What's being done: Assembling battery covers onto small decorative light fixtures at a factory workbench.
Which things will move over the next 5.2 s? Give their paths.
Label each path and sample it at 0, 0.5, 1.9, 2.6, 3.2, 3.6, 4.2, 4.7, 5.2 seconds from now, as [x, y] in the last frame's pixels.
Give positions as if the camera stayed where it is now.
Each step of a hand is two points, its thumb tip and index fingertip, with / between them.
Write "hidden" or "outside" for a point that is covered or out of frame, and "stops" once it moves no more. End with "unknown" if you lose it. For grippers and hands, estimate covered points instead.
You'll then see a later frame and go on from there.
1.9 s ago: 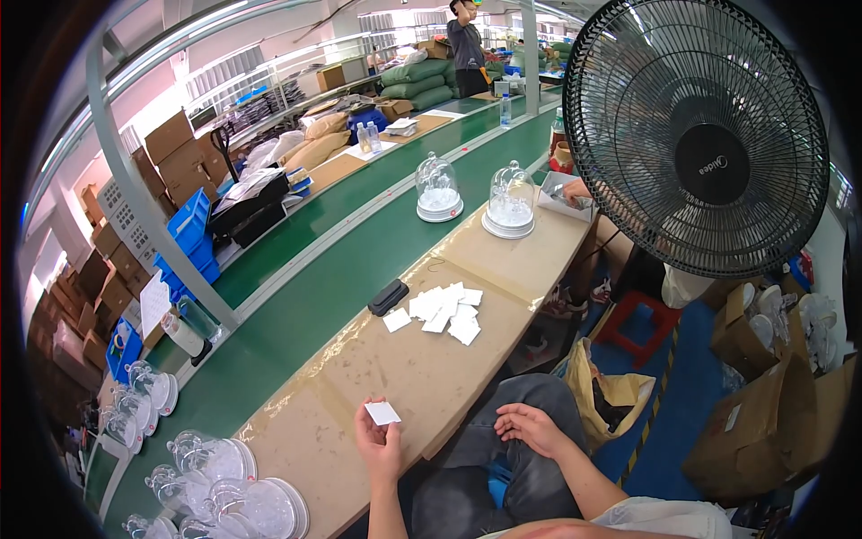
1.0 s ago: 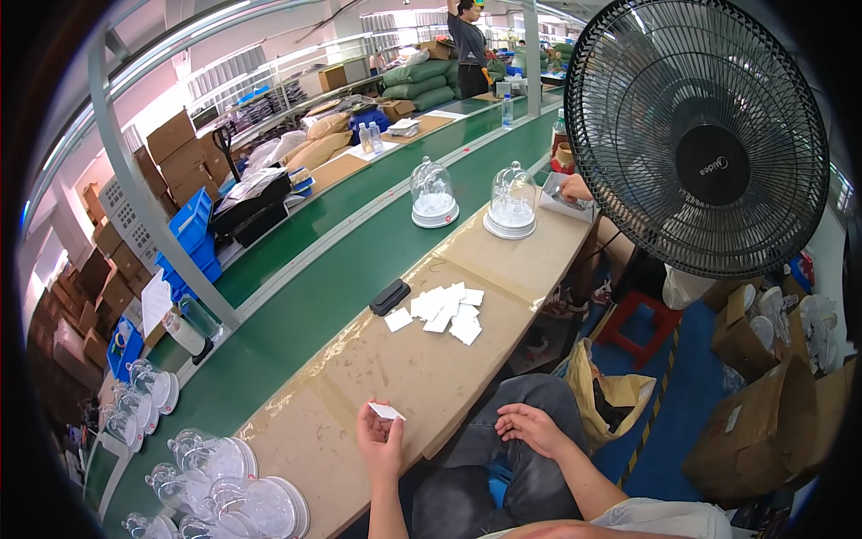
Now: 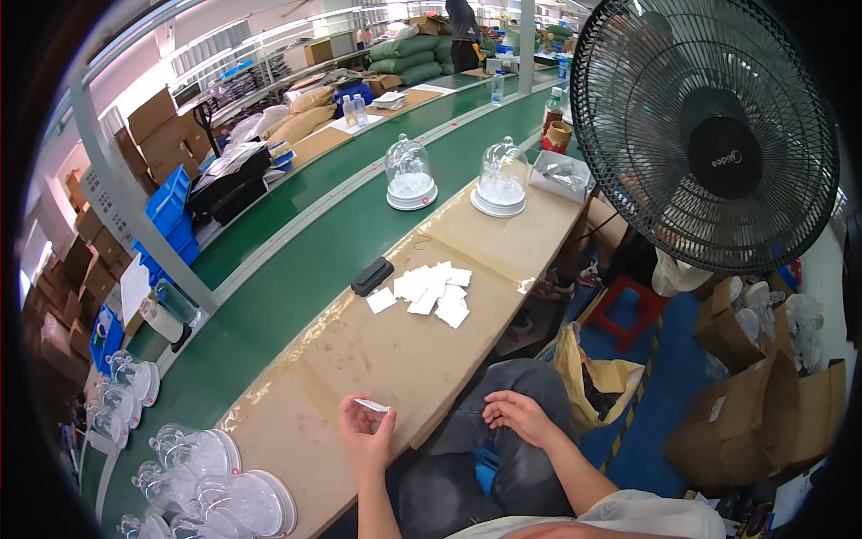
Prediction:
white square battery cover: [372, 404] [373, 402] [372, 398] [435, 416] [414, 381] [424, 366] stops
clear dome light with white base: hidden hidden hidden [275, 459] [275, 459] [275, 459] [253, 440] [260, 421] [282, 433]
left hand: [389, 414]/[361, 394] [390, 411]/[360, 391] [386, 408]/[358, 386] [451, 434]/[429, 404] [410, 473]/[379, 451] [294, 464]/[223, 468] [194, 468]/[222, 424] [252, 429]/[207, 418] [303, 435]/[220, 420]

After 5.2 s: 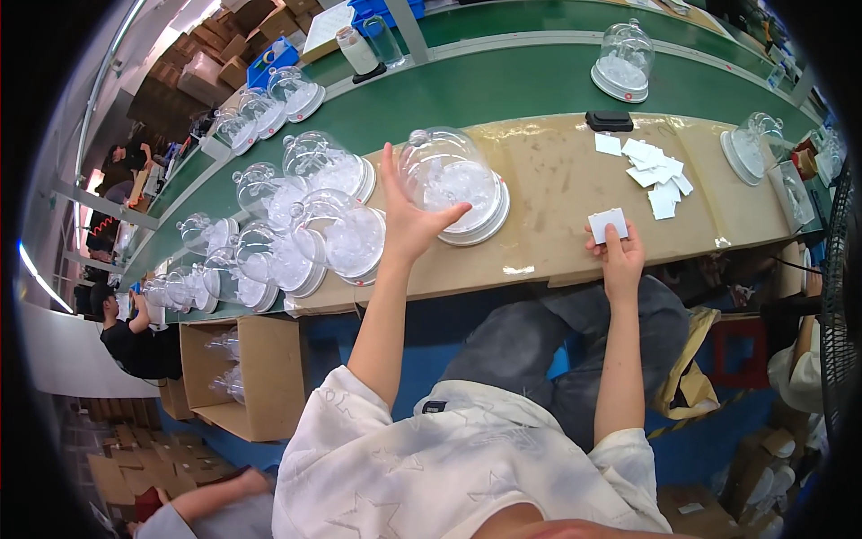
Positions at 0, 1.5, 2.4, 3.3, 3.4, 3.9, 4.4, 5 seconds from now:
white square battery cover: [607, 225] hidden [617, 206] [594, 187] stops
clear dome light with white base: [453, 186] [466, 215] [458, 188] [507, 196] [515, 197] [513, 181] [526, 171] [541, 166]
left hand: [467, 202]/[387, 145] [486, 270]/[427, 197] [499, 229]/[404, 178] [520, 247]/[459, 167] [530, 248]/[471, 171] [532, 238]/[467, 160] [558, 239]/[492, 146] [563, 247]/[501, 136]

